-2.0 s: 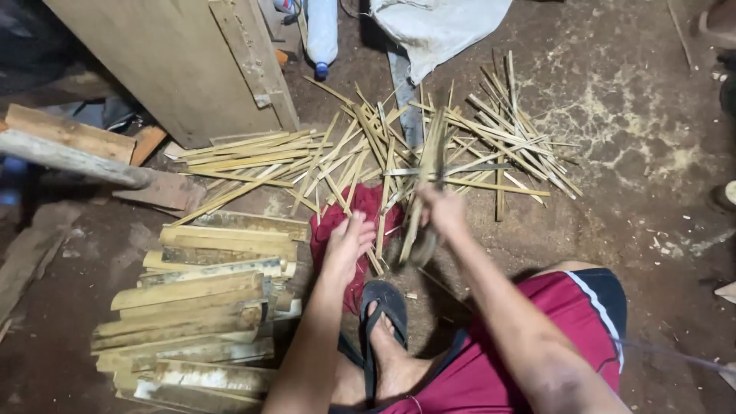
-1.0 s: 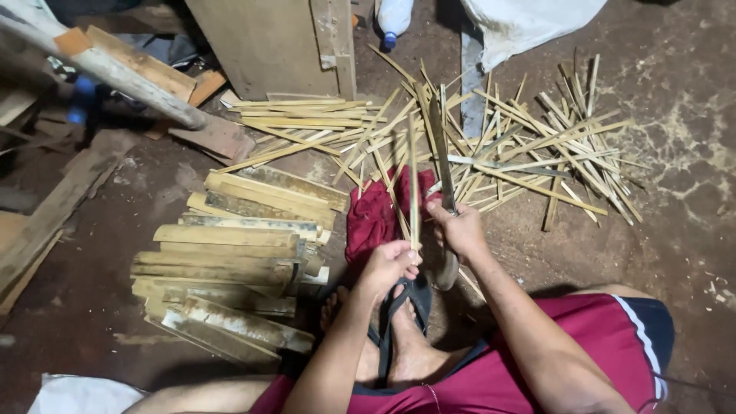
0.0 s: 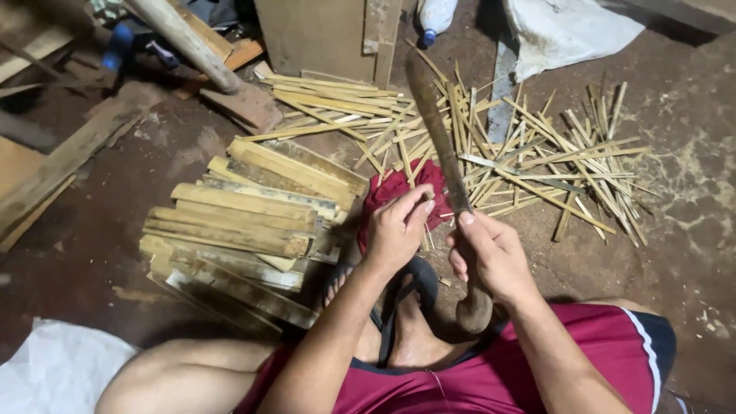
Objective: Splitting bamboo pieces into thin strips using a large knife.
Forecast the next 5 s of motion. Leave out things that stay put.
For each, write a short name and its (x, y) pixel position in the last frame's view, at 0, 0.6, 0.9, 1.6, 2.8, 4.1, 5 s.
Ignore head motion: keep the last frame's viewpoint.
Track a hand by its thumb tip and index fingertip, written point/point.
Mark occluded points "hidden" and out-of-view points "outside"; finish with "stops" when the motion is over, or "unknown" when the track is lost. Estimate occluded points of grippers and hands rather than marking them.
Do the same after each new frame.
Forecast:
large knife with wooden handle: (450, 178) (442, 193) (443, 187) (441, 186) (465, 172) (445, 184) (476, 176)
narrow bamboo strip: (428, 207) (436, 214) (437, 214) (439, 217) (458, 205) (436, 223) (445, 211)
thin pale bamboo strip: hidden hidden hidden hidden (339, 199) (324, 192) (324, 192)
left hand: (432, 206)/(433, 187) (432, 219)/(437, 205) (430, 218)/(441, 207) (434, 216)/(448, 211) (342, 209)/(314, 174) (430, 226)/(440, 212) (452, 168)/(428, 148)
right hand: (470, 217)/(450, 217) (461, 215)/(446, 240) (449, 224)/(431, 242) (453, 234)/(442, 206) (462, 206)/(472, 202) (451, 231)/(436, 256) (482, 189)/(464, 206)

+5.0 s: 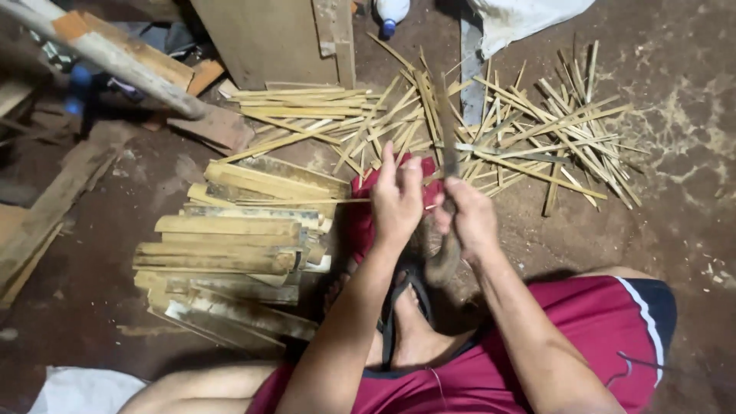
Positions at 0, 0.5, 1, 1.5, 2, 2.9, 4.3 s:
large knife with wooden handle: (450, 167) (598, 165) (420, 218) (416, 181) (431, 203) (442, 197) (449, 201)
narrow bamboo strip: (423, 206) (358, 205) (357, 212) (280, 142) (286, 134) hidden hidden
bunch of thin bamboo strips: (379, 127) (379, 127) (379, 127) (379, 127) (379, 127) (379, 127) (405, 120)
left hand: (420, 164)/(397, 145) (327, 177)/(348, 198) (328, 199)/(332, 202) (300, 110)/(289, 127) (371, 157)/(340, 143) (383, 200)/(383, 200) (403, 148)/(390, 147)
right hand: (457, 179)/(441, 198) (593, 167)/(587, 166) (400, 228)/(411, 225) (405, 206)/(415, 195) (424, 220)/(428, 228) (433, 215)/(437, 230) (442, 218)/(443, 215)

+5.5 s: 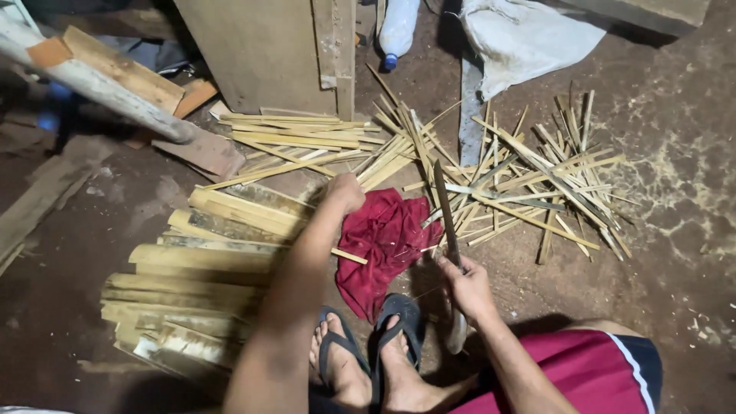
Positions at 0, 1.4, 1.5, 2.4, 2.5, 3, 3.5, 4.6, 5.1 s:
large knife with wooden handle: (451, 241) (514, 238) (518, 237) (463, 215) (445, 216) (407, 245) (399, 238) (406, 232) (410, 222)
bunch of thin bamboo strips: (389, 159) (473, 147) stops
narrow bamboo strip: hidden hidden hidden (471, 231) (473, 229) (381, 249) (396, 265) (407, 257) (416, 260)
left hand: (361, 194)/(353, 192) (456, 194)/(447, 177) (453, 217)/(443, 204) (394, 261)/(408, 258) (392, 267)/(394, 274) (391, 252)/(386, 237) (393, 273)/(397, 276) (389, 273)/(403, 252) (411, 244)/(403, 258)
right hand: (443, 260)/(443, 269) (504, 242)/(500, 251) (505, 243)/(501, 252) (453, 232)/(456, 252) (435, 242)/(444, 263) (415, 263)/(408, 273) (426, 275)/(411, 282) (420, 281)/(415, 247) (424, 263)/(412, 245)

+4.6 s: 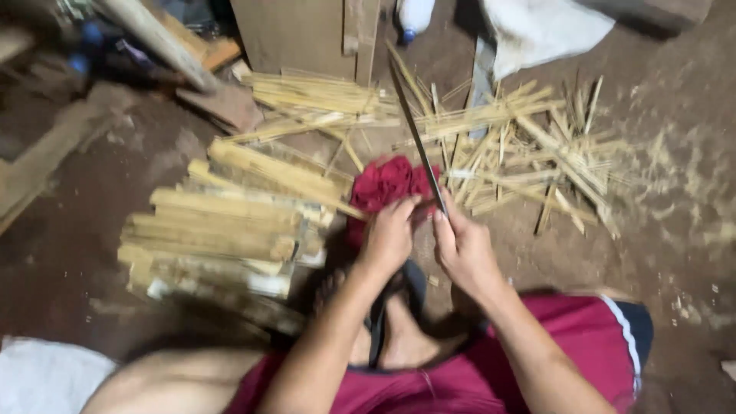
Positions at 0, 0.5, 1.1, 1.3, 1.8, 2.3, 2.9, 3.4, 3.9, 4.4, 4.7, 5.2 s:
large knife with wooden handle: (430, 175) (433, 168) (487, 158) (478, 163) (450, 170) (420, 173) (431, 175) (428, 187) (421, 177) (411, 189) (455, 170) (567, 167)
narrow bamboo strip: (425, 205) (435, 204) (323, 208) (305, 180) (400, 155) hidden hidden hidden hidden hidden hidden hidden
thin brown bamboo strip: hidden hidden (445, 193) (445, 200) (434, 204) (416, 211) (410, 198) (419, 205) (418, 209) (411, 206) (432, 189) (386, 205)
left hand: (407, 219)/(421, 200) (432, 188)/(422, 204) (259, 215)/(269, 221) (222, 197)/(234, 204) (391, 161)/(392, 154) (412, 217)/(419, 207) (414, 202)/(415, 188) (415, 214)/(421, 197) (412, 215)/(424, 198) (426, 198)/(388, 175) (393, 184)/(413, 209) (354, 178)/(371, 201)
right hand: (440, 220)/(437, 189) (444, 206)/(432, 190) (484, 178)/(481, 186) (476, 190)/(469, 205) (451, 206)/(455, 182) (438, 221)/(453, 180) (452, 210)/(434, 219) (444, 206)/(430, 230) (433, 219)/(420, 201) (423, 215)/(405, 219) (464, 184)/(457, 192) (571, 163)/(563, 175)

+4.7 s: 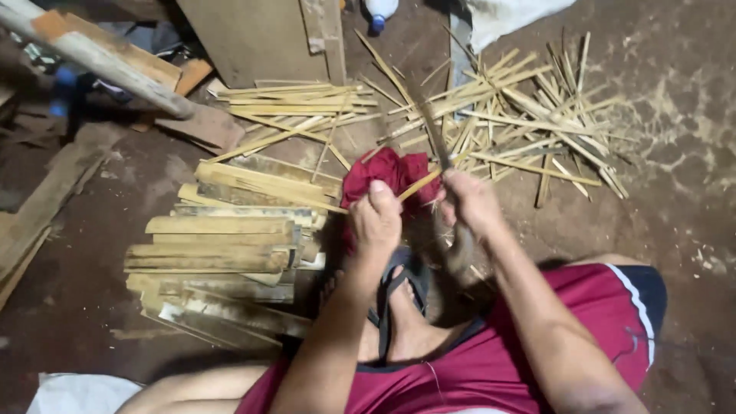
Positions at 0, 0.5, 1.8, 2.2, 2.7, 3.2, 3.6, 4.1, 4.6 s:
large knife with wooden handle: (443, 161) (563, 142) (372, 167) (397, 214) (380, 211) (457, 177) (430, 193) (488, 156) (430, 198)
thin pale bamboo strip: (290, 195) (290, 195) (290, 195) (273, 200) (246, 180) (327, 179) (374, 182) hidden hidden
thin brown bamboo strip: (420, 184) (373, 208) (315, 154) hidden hidden hidden hidden hidden hidden
left hand: (376, 185)/(402, 207) (335, 184)/(357, 204) (305, 164)/(305, 171) (336, 211)/(344, 215) (320, 210)/(325, 211) (366, 207)/(369, 208) (402, 221)/(404, 221) (364, 221)/(369, 221) (253, 226)/(223, 246)
right hand: (453, 174)/(447, 184) (566, 138)/(560, 151) (362, 185)/(374, 197) (392, 232)/(400, 244) (372, 199)/(373, 202) (451, 186)/(453, 189) (411, 213)/(425, 213) (470, 171)/(476, 176) (419, 217)/(429, 211)

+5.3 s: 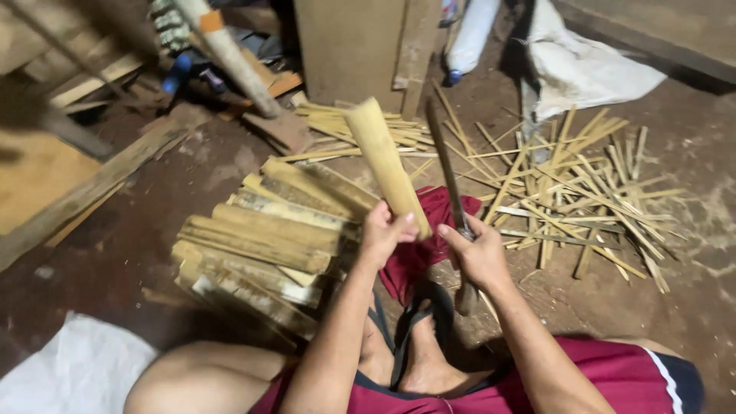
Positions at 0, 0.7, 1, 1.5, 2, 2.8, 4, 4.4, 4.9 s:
large knife with wooden handle: (453, 198) (454, 213) (469, 201) (436, 215) (439, 233) (457, 255) (437, 224) (438, 225) (442, 228)
wide curved bamboo piece: (388, 169) (428, 213) (427, 226) (421, 230) (424, 235) (446, 207) (427, 238) stops
left hand: (411, 215)/(403, 205) (434, 215)/(429, 203) (434, 214)/(428, 219) (434, 228)/(428, 233) (446, 167)/(453, 143) (446, 175)/(431, 177) (446, 233)/(434, 237) (443, 238)/(438, 235) (439, 171)/(450, 152)
right hand: (444, 231)/(448, 229) (449, 247)/(458, 217) (469, 251)/(469, 239) (442, 274)/(453, 248) (442, 270)/(454, 278) (451, 272)/(461, 287) (450, 286)/(457, 258) (452, 285)/(456, 273) (450, 278)/(460, 280)

